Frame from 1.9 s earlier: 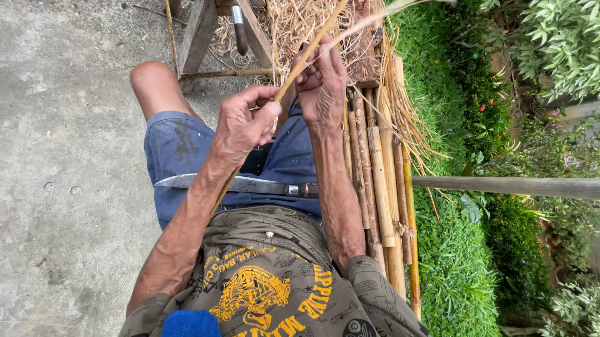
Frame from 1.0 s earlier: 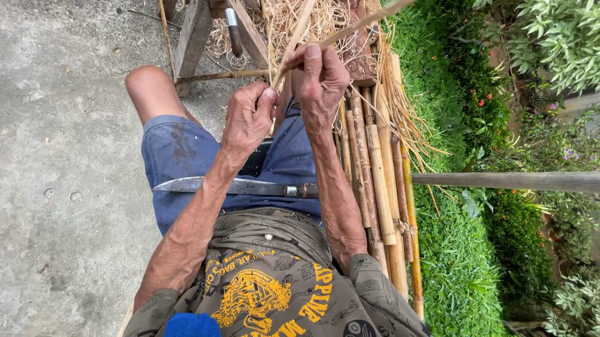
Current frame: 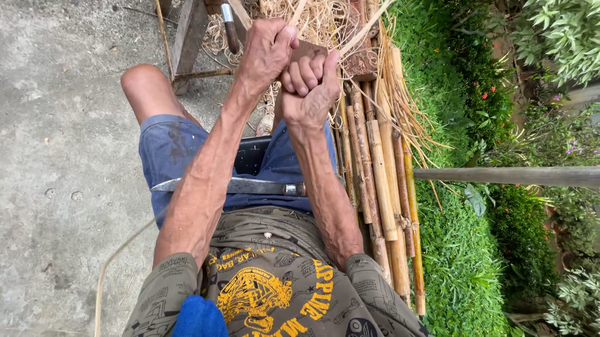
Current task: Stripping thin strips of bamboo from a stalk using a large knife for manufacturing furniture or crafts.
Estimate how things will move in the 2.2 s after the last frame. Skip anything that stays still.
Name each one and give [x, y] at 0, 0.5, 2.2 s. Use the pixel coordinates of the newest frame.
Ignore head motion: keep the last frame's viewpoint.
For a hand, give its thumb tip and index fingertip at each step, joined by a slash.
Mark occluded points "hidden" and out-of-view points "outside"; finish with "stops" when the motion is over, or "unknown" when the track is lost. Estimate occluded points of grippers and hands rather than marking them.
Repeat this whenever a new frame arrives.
long flat bamboo strip: [286, 33] [280, 33] [203, 49]
thin pale bamboo sliver: [361, 35] [334, 57] [237, 91]
left hand: [291, 25]/[292, 46] [284, 33]/[283, 55] outside
right hand: [342, 53]/[321, 78] [307, 90]/[293, 112] [238, 164]/[244, 193]

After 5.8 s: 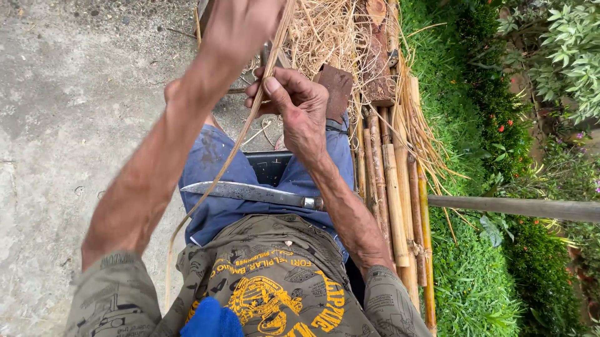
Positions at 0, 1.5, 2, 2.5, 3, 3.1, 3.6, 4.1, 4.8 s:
large knife with dark wooden handle: [267, 196] [313, 127] [341, 61] [307, 64] [318, 58] [323, 45] [327, 45] [310, 43] [350, 36]
long flat bamboo strip: [267, 75] [236, 97] [314, 100] [318, 96] [321, 94] [316, 92] [321, 92] [318, 84] [329, 95]
left hand: [270, 22]/[278, 2] [230, 106]/[235, 131] [309, 102]/[309, 128] [317, 93]/[316, 117] [317, 93]/[318, 117] [313, 90]/[315, 115] [316, 94]/[318, 120] [312, 88]/[315, 113] [322, 94]/[324, 120]
right hand: [269, 81]/[259, 73] [328, 165]/[329, 153] [344, 105]/[348, 91] [319, 96]/[331, 91] [323, 85]/[332, 79] [323, 86]/[330, 80] [325, 81]/[331, 77] [317, 89]/[324, 84] [328, 71]/[335, 69]

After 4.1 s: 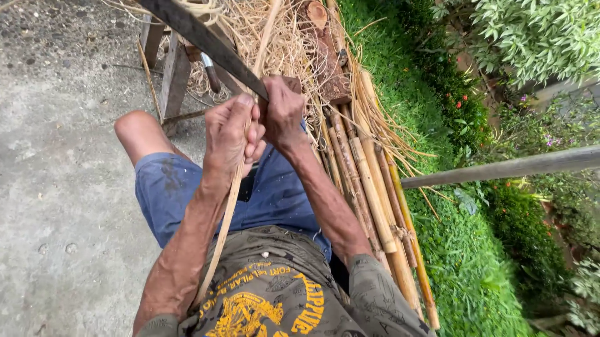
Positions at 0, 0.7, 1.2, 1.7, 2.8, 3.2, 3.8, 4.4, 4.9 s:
large knife with dark wooden handle: [225, 59] [259, 46] [275, 41] [263, 42] [237, 51] [243, 58] [312, 44] [317, 53] [311, 45]
long flat bamboo strip: [253, 95] [263, 103] [260, 105] [254, 103] [246, 105] [251, 111] [261, 115] [265, 134] [262, 140]
left hand: [247, 100]/[257, 123] [256, 104]/[266, 127] [253, 109]/[261, 132] [251, 107]/[261, 132] [242, 110]/[252, 133] [246, 116]/[256, 139] [249, 114]/[266, 137] [253, 170]/[261, 174] [243, 185]/[259, 179]
right hand: [260, 101]/[265, 95] [265, 83]/[272, 80] [271, 83]/[272, 84] [271, 83]/[273, 86] [260, 88]/[261, 86] [262, 80]/[266, 82] [288, 77]/[272, 73] [292, 60]/[289, 76] [289, 42]/[287, 57]

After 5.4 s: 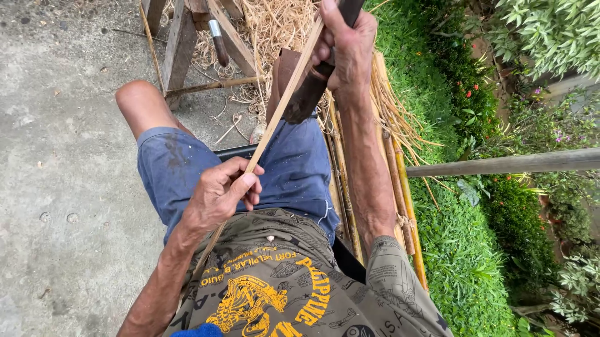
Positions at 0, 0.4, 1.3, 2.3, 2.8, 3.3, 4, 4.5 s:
large knife with dark wooden handle: [348, 11] [333, 43] [291, 96] [270, 127] [267, 121] [272, 118] [276, 111] [277, 106]
long flat bamboo strip: [277, 118] [280, 119] [272, 137] [271, 143] [268, 139] [273, 142] [275, 135] [270, 131]
left hand: [252, 176]/[261, 174] [274, 141]/[280, 141] [262, 168]/[268, 179] [263, 162]/[264, 175] [260, 160]/[261, 174] [263, 157]/[265, 171] [265, 154]/[265, 166] [261, 149]/[263, 162]
right hand: [326, 6]/[324, 26] [306, 52]/[308, 72] [294, 118]/[288, 121] [285, 145]/[284, 147] [280, 141]/[279, 142] [286, 138]/[286, 141] [287, 126]/[288, 128] [280, 128]/[278, 128]

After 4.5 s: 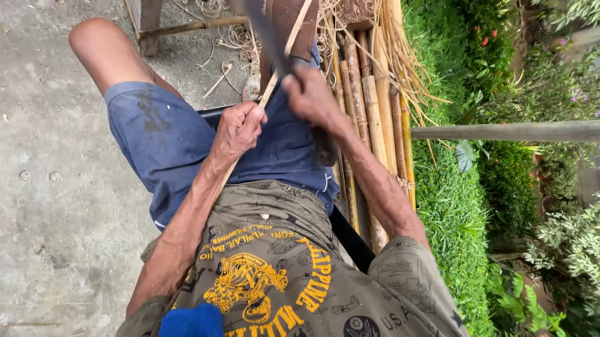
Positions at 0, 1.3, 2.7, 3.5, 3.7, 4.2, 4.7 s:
large knife with dark wooden handle: [278, 56] [261, 73] [254, 78] [251, 88] [276, 62] [253, 85] [258, 72]
long flat bamboo strip: [270, 87] [264, 97] [262, 99] [260, 106] [263, 98] [259, 104] [259, 98]
left hand: [260, 109]/[263, 124] [239, 144]/[239, 152] stops
right hand: [282, 84]/[280, 83] [279, 91]/[285, 89] [279, 94]/[283, 95] [273, 105]/[279, 105] [281, 89]/[285, 92] [275, 100]/[282, 103] [280, 95]/[286, 97]

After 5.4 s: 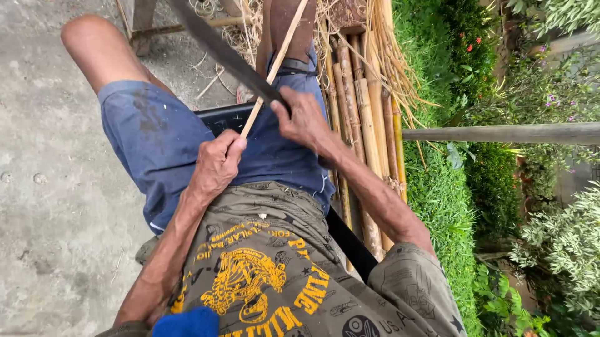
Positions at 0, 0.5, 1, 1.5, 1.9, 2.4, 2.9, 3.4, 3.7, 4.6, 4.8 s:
large knife with dark wooden handle: [250, 78] [274, 58] [261, 65] [257, 69] [256, 71] [249, 84] [272, 61] [254, 81] [263, 69] [286, 50] [261, 69]
left hand: [243, 139]/[241, 143] [246, 138]/[242, 142] [243, 140]/[242, 143] [246, 142]/[242, 144] [246, 142]/[241, 146] [244, 140]/[240, 144] [246, 144]/[242, 153] [245, 146]/[242, 153] [225, 173]/[222, 168] [225, 170]/[223, 185] [228, 159]/[225, 173]
right hand: [276, 99]/[284, 100] [283, 91]/[288, 94] [281, 91]/[290, 94] [281, 97]/[286, 97] [280, 94]/[286, 98] [276, 106]/[282, 109] [286, 87]/[291, 87] [276, 102]/[280, 101] [283, 91]/[287, 92] [297, 72]/[301, 73] [285, 91]/[289, 91]

